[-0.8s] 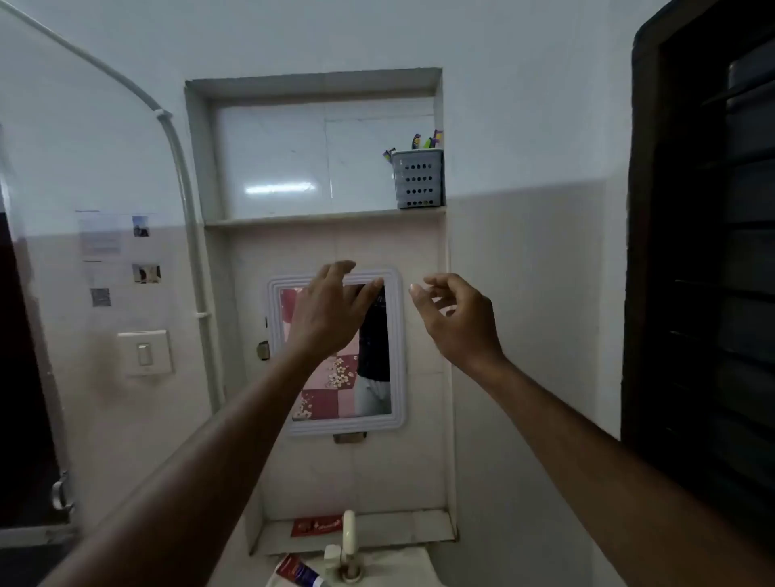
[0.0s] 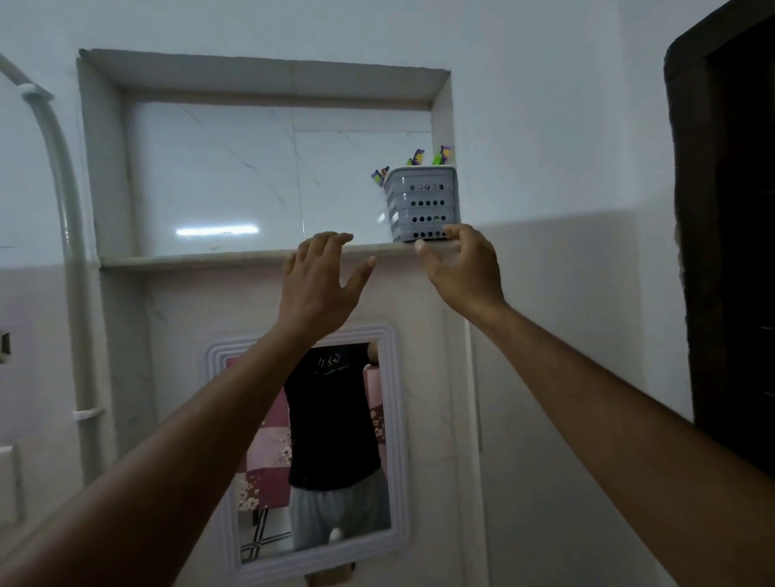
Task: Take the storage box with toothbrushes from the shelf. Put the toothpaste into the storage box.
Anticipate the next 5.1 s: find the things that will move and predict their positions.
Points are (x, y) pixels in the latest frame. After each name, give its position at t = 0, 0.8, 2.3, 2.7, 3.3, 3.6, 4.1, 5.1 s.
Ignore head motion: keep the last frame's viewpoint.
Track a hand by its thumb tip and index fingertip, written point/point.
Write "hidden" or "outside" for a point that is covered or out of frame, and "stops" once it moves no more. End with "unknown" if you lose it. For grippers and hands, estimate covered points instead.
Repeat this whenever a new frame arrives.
gray perforated toothbrush storage box: (423, 203) (422, 199) (453, 530) outside outside outside outside outside
left hand: (370, 261)/(349, 238) (375, 241)/(361, 246) (382, 533)/(370, 514) outside outside outside outside outside
right hand: (418, 243)/(444, 231) (396, 223)/(455, 209) (436, 543)/(483, 496) outside outside outside outside outside

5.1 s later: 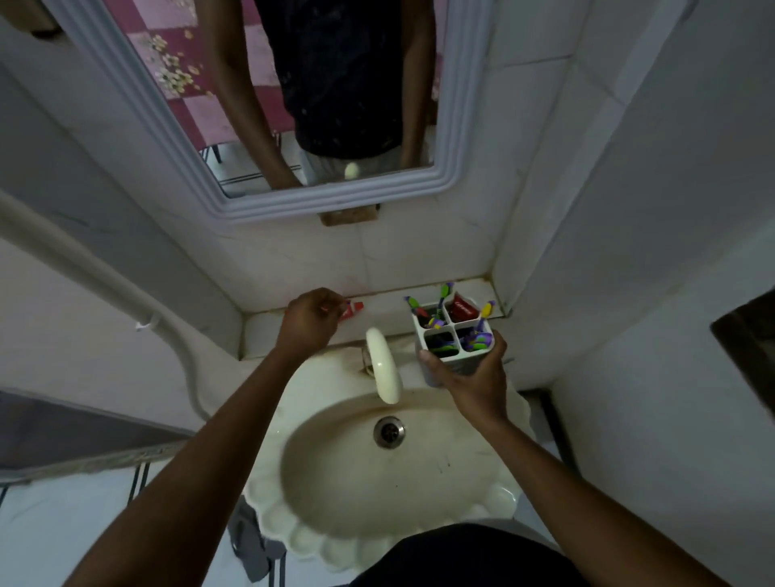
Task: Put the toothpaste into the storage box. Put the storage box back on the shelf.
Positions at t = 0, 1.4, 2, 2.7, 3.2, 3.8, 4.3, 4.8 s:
gray perforated toothbrush storage box: (453, 336) (456, 340) (452, 336) (458, 330) (540, 330) outside hidden hidden
red and purple toothpaste tube with white cap: (461, 310) (469, 313) (469, 313) (468, 302) (666, 355) hidden hidden hidden
orange-red toothpaste tube: (339, 312) (406, 321) (437, 334) (447, 305) (528, 293) hidden hidden hidden
left hand: (342, 308)/(343, 306) (395, 318)/(395, 307) (426, 308)/(422, 303) (399, 304)/(389, 290) (459, 321)/(438, 298) (652, 101)/(567, 44) unknown
right hand: (425, 356)/(481, 325) (424, 362)/(477, 325) (419, 365)/(476, 324) (425, 336)/(496, 304) (509, 338)/(593, 280) outside unknown

